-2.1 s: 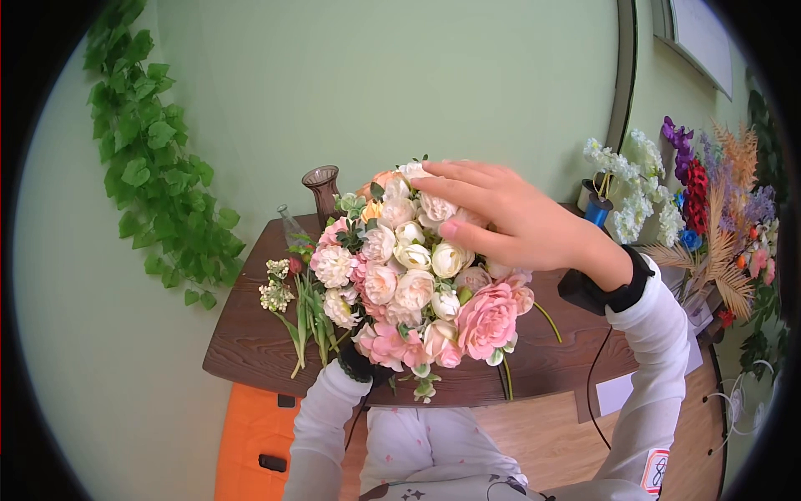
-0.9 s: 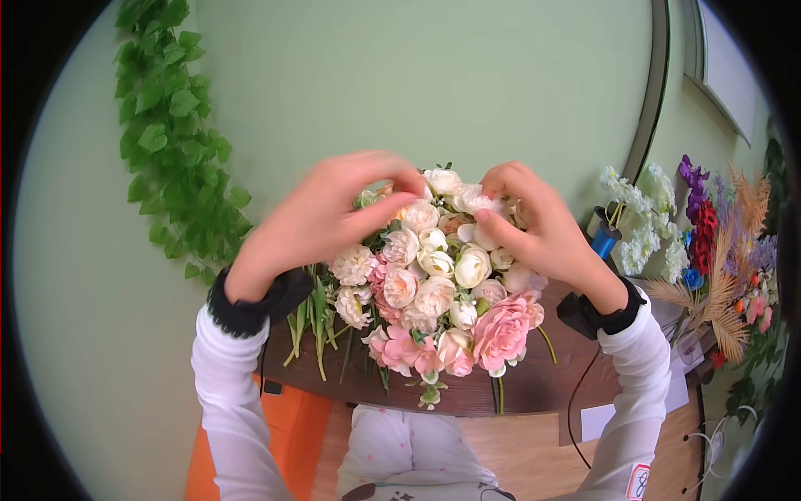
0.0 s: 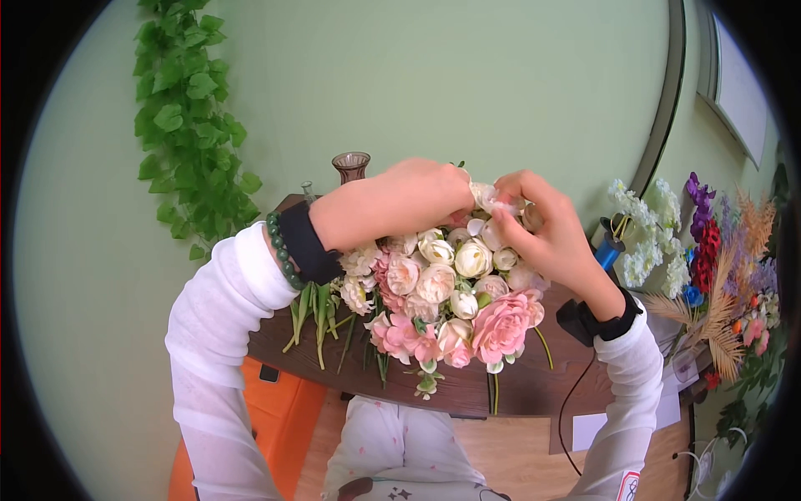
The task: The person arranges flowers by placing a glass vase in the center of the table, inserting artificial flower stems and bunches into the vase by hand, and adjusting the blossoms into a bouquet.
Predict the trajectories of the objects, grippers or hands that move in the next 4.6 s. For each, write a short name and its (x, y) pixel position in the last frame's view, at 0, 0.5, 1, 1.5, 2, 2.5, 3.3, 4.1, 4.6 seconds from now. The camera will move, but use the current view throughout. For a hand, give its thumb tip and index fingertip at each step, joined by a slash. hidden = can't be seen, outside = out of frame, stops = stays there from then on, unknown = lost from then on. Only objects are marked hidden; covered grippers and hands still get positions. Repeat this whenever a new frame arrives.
left hand: (450, 219)/(450, 213) (449, 207)/(447, 199) (447, 209)/(449, 203) (406, 227)/(416, 211) (416, 215)/(412, 207) (409, 204)/(419, 190) (437, 199)/(434, 191) (436, 180)/(427, 189) (424, 198)/(436, 168)
right hand: (502, 215)/(508, 200) (500, 215)/(509, 206) (493, 213)/(497, 200) (498, 213)/(484, 182) (482, 222)/(478, 192) (479, 224)/(475, 195) (487, 216)/(480, 196) (482, 217)/(477, 200) (505, 191)/(479, 171)

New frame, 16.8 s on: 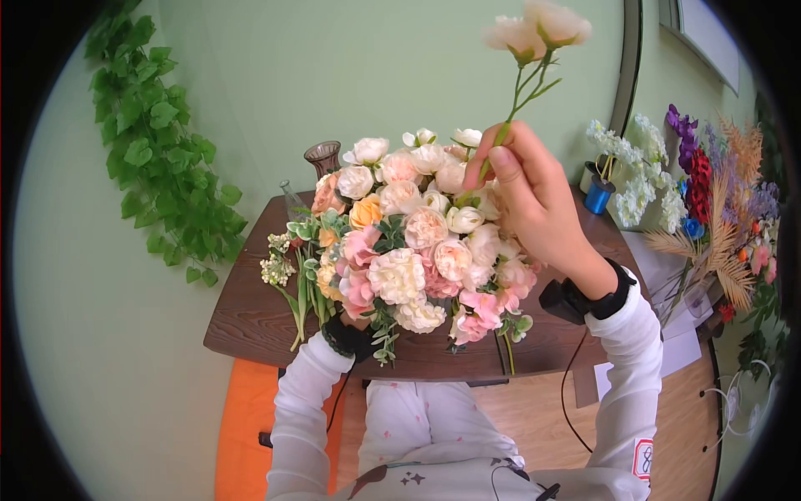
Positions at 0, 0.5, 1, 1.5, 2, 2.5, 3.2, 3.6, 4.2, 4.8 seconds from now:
pale pink peony stem with two blooms: (536, 38) (515, 89) (479, 132) (452, 166) (465, 169) (459, 172) (463, 175) (455, 186) (459, 181) (455, 196)
right hand: (493, 155)/(482, 167) (473, 192)/(472, 198) (463, 214)/(465, 214) (461, 209)/(462, 198) (485, 196)/(482, 151) (482, 193)/(476, 172) (463, 193)/(473, 173) (483, 208)/(461, 167) (481, 198)/(447, 175) (466, 224)/(447, 194)

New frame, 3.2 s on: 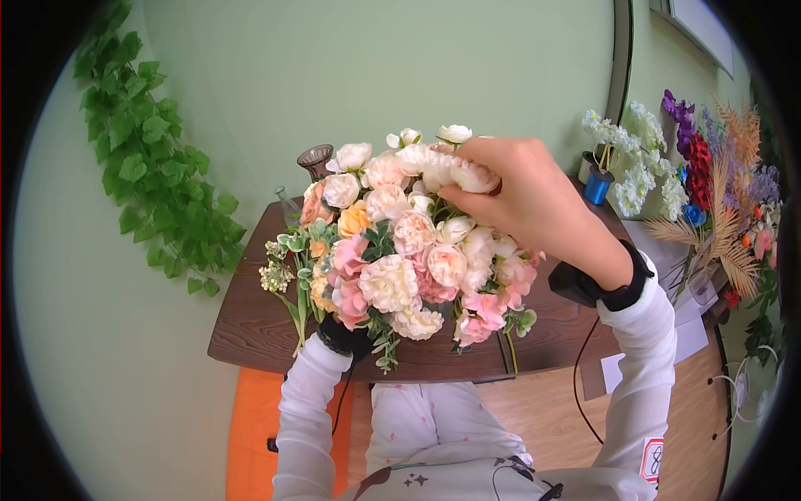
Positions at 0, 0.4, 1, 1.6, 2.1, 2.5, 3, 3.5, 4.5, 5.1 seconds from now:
pink and white flower bouquet in vase: (417, 244) (412, 246) (410, 247) (401, 245) (400, 247) (398, 247) (397, 246) (405, 247) (400, 244) (414, 239)
pale pink peony stem with two blooms: (456, 173) (445, 185) (447, 180) (429, 196) (430, 202) (430, 206) (430, 219) (434, 223) (430, 217) (444, 215)
left hand: (365, 279)/(353, 254) (356, 300)/(361, 232) (359, 297)/(347, 250) (365, 293)/(362, 238) (364, 286)/(358, 248) (363, 282)/(361, 249) (360, 291)/(360, 254) (358, 280)/(357, 249) (408, 289)/(404, 247) (405, 297)/(408, 265)
right hand: (450, 193)/(459, 172) (470, 209)/(444, 168) (468, 198)/(431, 176) (454, 226)/(431, 196) (456, 228)/(438, 203) (453, 241)/(455, 222) (489, 291)/(455, 264) (473, 283)/(445, 251) (487, 125)/(451, 125) (485, 227)/(486, 211)

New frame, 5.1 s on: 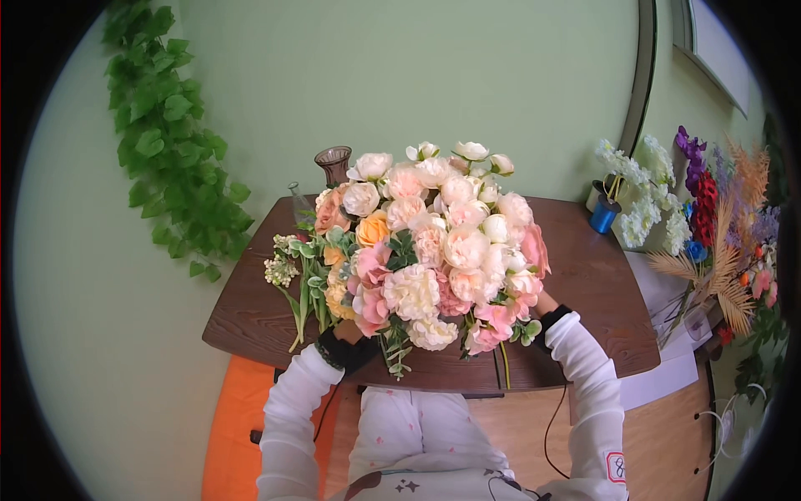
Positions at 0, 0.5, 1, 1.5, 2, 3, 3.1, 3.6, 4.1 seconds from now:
single pale pink rose stem with green leaf: hidden hidden hidden (616, 179) (734, 159) (486, 83) (471, 106) (497, 107) (493, 128)
left hand: (408, 305)/(414, 273) (310, 258)/(314, 240) (390, 206)/(406, 197) (380, 273)/(399, 261) (420, 231)/(418, 212) (425, 242)/(451, 217) (430, 242)/(453, 214) (429, 243)/(441, 216) (428, 229)/(430, 209)
right hand: (492, 244)/(495, 229) (500, 263)/(504, 249) (524, 244)/(530, 233) (603, 197)/(589, 191) (691, 134)/(671, 110) (448, 154)/(452, 157) (441, 172)/(448, 174) (450, 181)/(456, 177) (453, 187)/(452, 178)

